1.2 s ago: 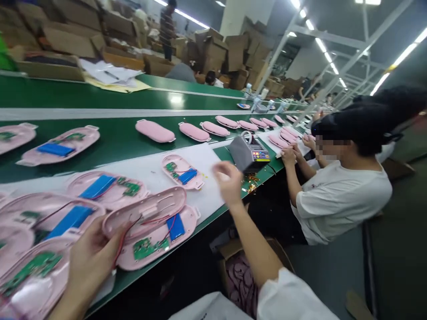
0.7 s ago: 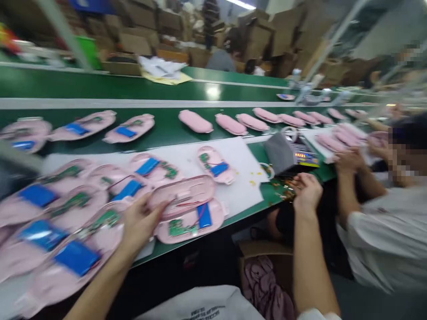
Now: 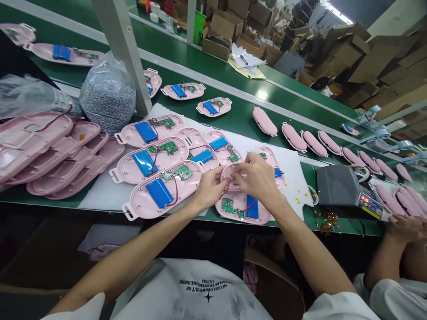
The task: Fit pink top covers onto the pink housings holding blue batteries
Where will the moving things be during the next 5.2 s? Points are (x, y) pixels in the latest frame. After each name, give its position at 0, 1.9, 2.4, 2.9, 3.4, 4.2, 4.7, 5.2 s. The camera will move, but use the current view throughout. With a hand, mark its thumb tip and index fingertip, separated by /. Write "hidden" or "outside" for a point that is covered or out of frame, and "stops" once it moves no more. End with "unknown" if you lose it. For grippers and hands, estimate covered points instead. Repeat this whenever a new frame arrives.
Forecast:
pink top cover: (234, 176) (263, 122) stops
pink top cover: hidden hidden hidden (303, 300) (260, 200) (242, 177) (232, 176) (237, 180)
pink housing with blue battery: (213, 108) (242, 200) (233, 199) (243, 192) (241, 208) (249, 204) stops
left hand: (233, 179)/(235, 172) (250, 191)/(239, 176) (236, 192)/(233, 186) (243, 181)/(237, 176) (235, 187)/(233, 186) (243, 182)/(230, 172) (240, 175)/(231, 169) (241, 179)/(232, 171)

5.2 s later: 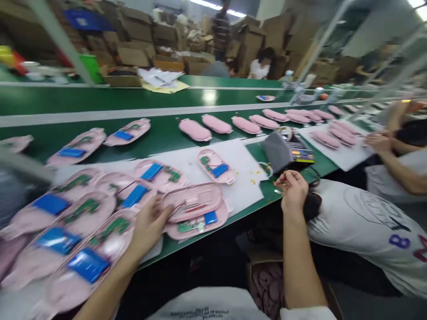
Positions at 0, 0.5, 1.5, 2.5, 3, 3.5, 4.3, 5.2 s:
pink top cover: (191, 201) (190, 202) (193, 225) hidden (185, 134) stops
pink housing with blue battery: (198, 221) (198, 221) (189, 233) hidden (185, 139) stops
pink top cover: hidden hidden hidden hidden hidden hidden (184, 211) (187, 195)
pink housing with blue battery: (127, 132) (127, 132) (127, 132) hidden (192, 217) (198, 217) (195, 227) (195, 227)
left hand: (176, 207)/(171, 201) (174, 211)/(177, 197) (142, 153)/(153, 146) unknown
right hand: (282, 170)/(282, 174) (175, 203)/(179, 203) (198, 249)/(187, 212) unknown

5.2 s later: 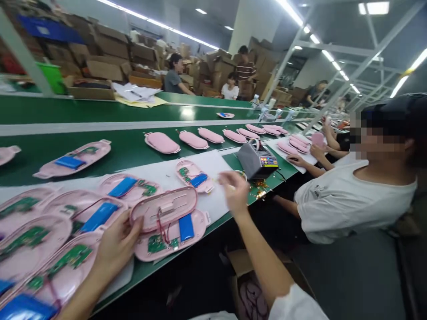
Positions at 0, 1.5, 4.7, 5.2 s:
pink top cover: (164, 209) (157, 220) (155, 149) (155, 149)
pink top cover: hidden hidden (293, 291) (192, 193)
pink housing with blue battery: (73, 159) (73, 159) (191, 229) (183, 238)
left hand: (145, 216)/(140, 223) (142, 229)/(150, 219) (179, 225)/(173, 224) (157, 229)/(158, 230)
right hand: (221, 179)/(219, 177) (147, 217)/(153, 216) (292, 269)/(284, 274) (194, 204)/(199, 198)

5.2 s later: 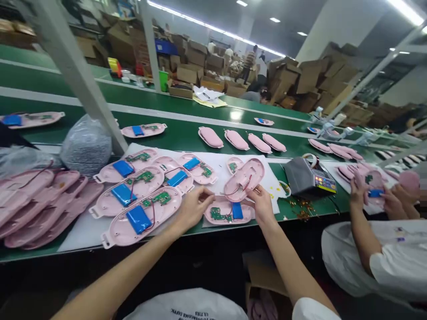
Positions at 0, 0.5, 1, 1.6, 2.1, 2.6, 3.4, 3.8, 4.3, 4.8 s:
pink top cover: (244, 180) (236, 181) (236, 190) (221, 186) (212, 186) (213, 186) (216, 187) (219, 187) (222, 190) (217, 214)
pink housing with blue battery: (229, 212) (223, 209) (223, 209) (223, 209) (223, 209) (223, 209) (223, 209) (223, 209) (223, 209) (214, 220)
left hand: (216, 196)/(214, 197) (212, 196)/(216, 194) (208, 190)/(202, 186) (214, 188)/(213, 181) (214, 190)/(213, 185) unknown
right hand: (245, 188)/(247, 187) (231, 190)/(236, 186) (221, 197)/(227, 191) (219, 178)/(222, 183) (215, 183)/(218, 181) (326, 186)/(316, 191) (213, 182)/(213, 186) (214, 184)/(214, 188) (215, 181)/(220, 176) (220, 232)/(216, 198)

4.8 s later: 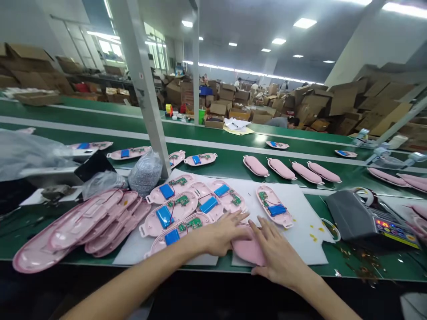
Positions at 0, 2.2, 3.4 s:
pink top cover: (250, 246) (248, 163) (248, 163)
pink housing with blue battery: (249, 253) (248, 167) (248, 167)
pink housing with blue battery: (200, 159) (266, 241) (258, 248)
left hand: (232, 245)/(254, 240) (250, 222)/(247, 221) (248, 236)/(253, 234)

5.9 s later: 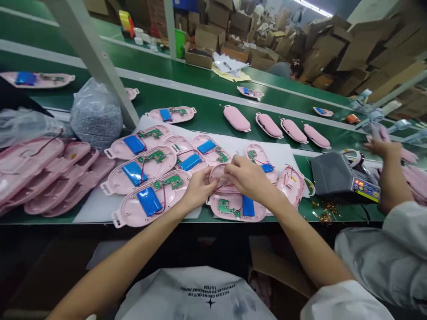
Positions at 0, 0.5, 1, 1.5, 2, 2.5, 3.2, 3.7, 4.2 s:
pink top cover: (225, 178) (225, 176) (226, 176) (232, 203) (207, 152) (216, 104) stops
pink housing with blue battery: (238, 207) (238, 207) (238, 207) (232, 211) (210, 160) (215, 110) stops
pink top cover: (290, 186) (290, 186) (290, 186) (290, 186) (290, 186) (290, 186) (267, 185) (264, 200) (244, 183)
pink housing with blue battery: (291, 193) (291, 193) (291, 193) (291, 193) (291, 193) (291, 193) (265, 196) (237, 211) (241, 205)
left hand: (222, 179)/(223, 171) (218, 179)/(222, 173) (217, 179)/(221, 174) (214, 210)/(233, 196) (227, 163)/(223, 148) unknown
right hand: (227, 175)/(228, 177) (223, 171)/(226, 172) (222, 169)/(229, 167) (233, 209)/(233, 211) (344, 201)/(334, 202) (344, 185)/(337, 186) (276, 188)/(282, 178) (275, 187)/(270, 179) (257, 173)/(253, 163)

